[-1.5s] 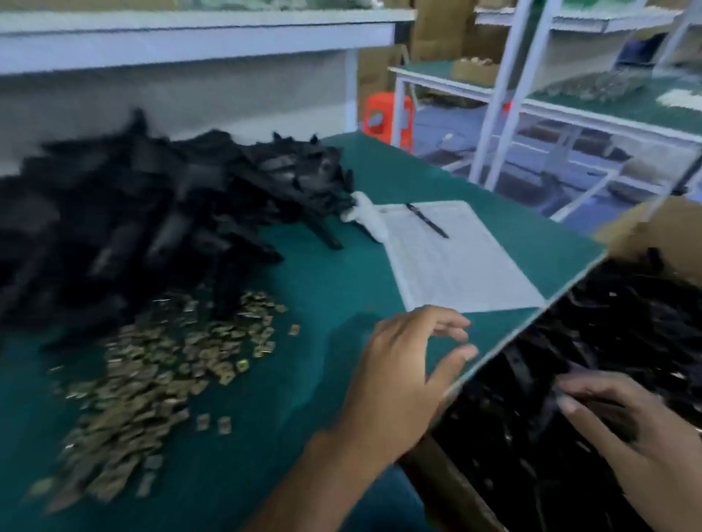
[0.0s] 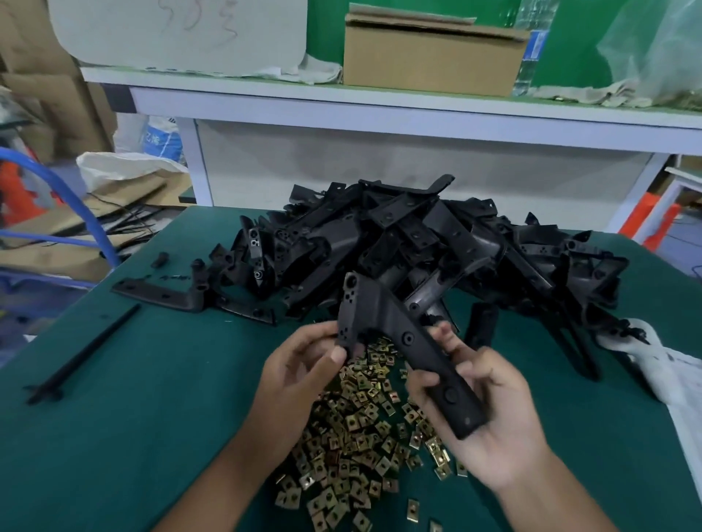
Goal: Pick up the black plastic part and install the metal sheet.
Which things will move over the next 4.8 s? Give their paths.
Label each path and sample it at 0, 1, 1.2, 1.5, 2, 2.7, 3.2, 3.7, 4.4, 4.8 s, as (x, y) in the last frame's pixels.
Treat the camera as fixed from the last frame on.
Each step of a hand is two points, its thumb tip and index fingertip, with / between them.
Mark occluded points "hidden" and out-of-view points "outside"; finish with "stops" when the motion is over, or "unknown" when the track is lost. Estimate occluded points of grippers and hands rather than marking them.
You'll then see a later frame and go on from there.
black plastic bracket: (408, 342) (361, 408) (362, 410) (370, 431) (375, 447) (375, 455) (367, 446) (365, 437) (364, 423) (369, 421)
brass metal clip: hidden hidden (428, 352) (417, 352) (404, 370) (391, 385) (390, 383) (382, 381) (367, 366) (364, 367)
left hand: (343, 348)/(347, 328) (361, 370)/(356, 344) (371, 385)/(363, 352) (383, 401)/(375, 366) (396, 417)/(386, 379) (399, 418)/(387, 380) (395, 410)/(391, 365) (387, 396)/(384, 364) (376, 382)/(366, 357) (378, 384)/(369, 344)
right hand: (455, 379)/(447, 333) (426, 348)/(416, 361) (429, 344)/(420, 341) (425, 351)/(410, 346) (403, 366)/(404, 364) (394, 382)/(398, 384) (398, 371)/(397, 381) (391, 387)/(384, 377) (438, 373)/(423, 343) (433, 346)/(416, 321)

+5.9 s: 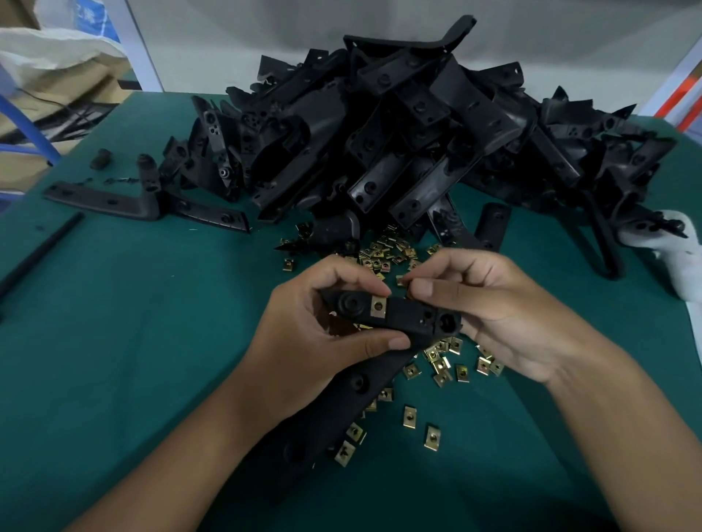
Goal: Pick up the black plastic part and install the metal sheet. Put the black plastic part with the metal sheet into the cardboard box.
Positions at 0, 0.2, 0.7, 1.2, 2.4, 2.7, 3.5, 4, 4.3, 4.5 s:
black plastic bracket: (367, 373) (365, 367) (359, 354) (385, 341) hidden hidden hidden hidden hidden hidden
black plastic bracket: (493, 225) (493, 225) (493, 225) (493, 225) (493, 225) (493, 225) (431, 272) (286, 268) (323, 296) (334, 311)
brass metal clip: (377, 307) (373, 301) (360, 285) (372, 275) hidden hidden hidden hidden hidden hidden
brass metal clip: (404, 282) (405, 282) (407, 288) (429, 270) hidden hidden hidden hidden hidden hidden
left hand: (406, 338)/(388, 291) (401, 332)/(381, 285) (393, 309)/(367, 270) (392, 299)/(371, 267) unknown
right hand: (419, 293)/(405, 284) (419, 289)/(409, 278) (409, 278)/(399, 279) (427, 297)/(428, 257) outside (545, 408)/(504, 367) (404, 252)/(423, 238) (370, 345)/(367, 325) (379, 322)/(379, 315) (397, 273)/(385, 268)

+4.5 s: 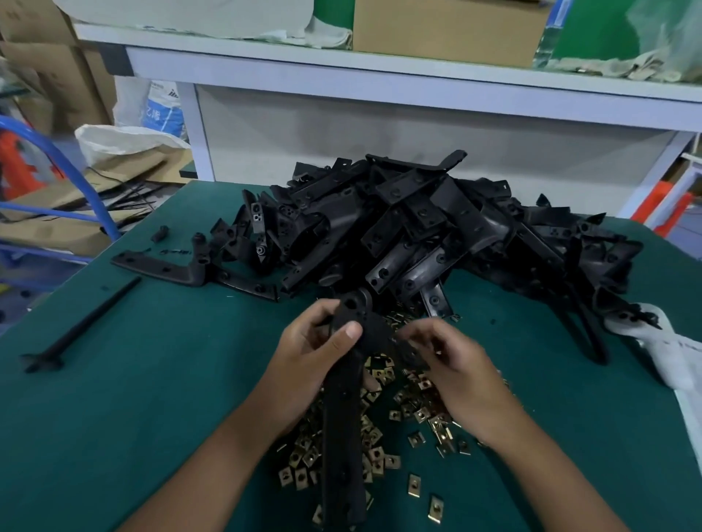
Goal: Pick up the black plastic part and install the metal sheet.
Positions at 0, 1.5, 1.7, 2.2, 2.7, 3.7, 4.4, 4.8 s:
black plastic bracket: (346, 378) (357, 406) (361, 400) (356, 390) (354, 403) (351, 409) stops
brass metal clip: hidden (388, 340) (384, 330) (363, 322) (364, 328) (369, 332) stops
left hand: (362, 321)/(361, 322) (385, 352)/(373, 348) (384, 343)/(370, 345) (363, 331)/(351, 326) (396, 366)/(362, 330) (398, 372)/(366, 334) stops
right hand: (404, 346)/(395, 340) (413, 340)/(391, 328) (413, 346)/(397, 344) (400, 379)/(402, 372) (416, 348)/(405, 329) (417, 346)/(408, 332) (412, 342)/(413, 321) (414, 347)/(417, 330)

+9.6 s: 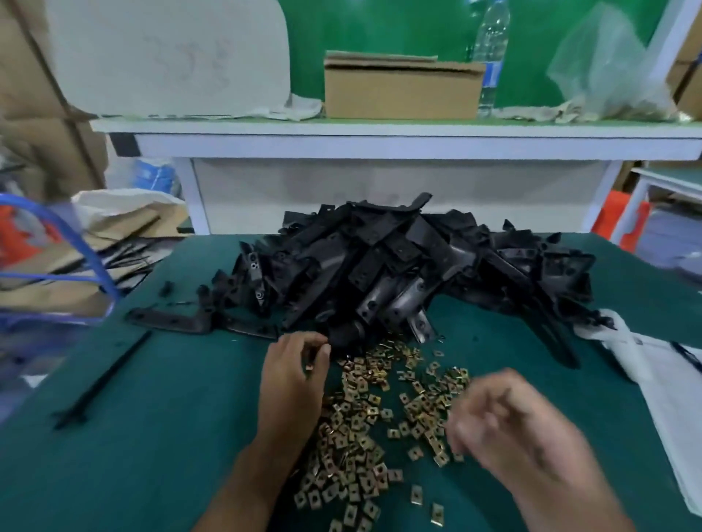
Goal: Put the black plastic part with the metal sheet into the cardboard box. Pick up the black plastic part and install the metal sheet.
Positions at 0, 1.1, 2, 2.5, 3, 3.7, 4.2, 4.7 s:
black plastic bracket: hidden (297, 313) hidden hidden hidden (323, 417) (330, 412) (364, 307)
left hand: (325, 348)/(324, 344) (256, 321)/(243, 308) unknown
right hand: (468, 431)/(454, 424) (402, 351)/(405, 354) unknown

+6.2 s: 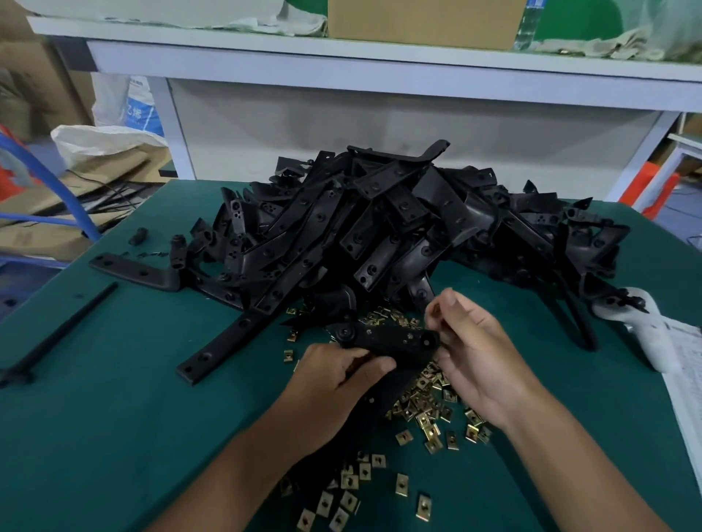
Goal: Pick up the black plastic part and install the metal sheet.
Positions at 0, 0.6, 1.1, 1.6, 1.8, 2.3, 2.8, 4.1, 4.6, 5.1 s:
black plastic bracket: (378, 393) (381, 415) (381, 420) (380, 419) (380, 416) (375, 394) (375, 401) (372, 412) (358, 395) (527, 461)
brass metal clip: hidden hidden (402, 345) (397, 347) (395, 344) (372, 335) (368, 345) (372, 348) (350, 328) (526, 377)
brass metal clip: hidden hidden hidden hidden hidden hidden hidden (406, 341) (387, 327) (592, 398)
left hand: (396, 359)/(379, 393) (400, 361)/(414, 383) (407, 370)/(414, 395) (403, 371)/(400, 399) (399, 366)/(401, 397) (384, 347)/(384, 390) (398, 365)/(407, 367) (400, 370)/(400, 369) (384, 345)/(382, 344) (526, 402)/(520, 364)
right hand: (440, 294)/(429, 316) (417, 318)/(402, 304) (404, 337)/(402, 335) (398, 339)/(399, 344) (406, 321)/(396, 339) (423, 350)/(395, 310) (428, 318)/(420, 300) (405, 334)/(403, 337) (397, 337)/(386, 320) (590, 428)/(589, 384)

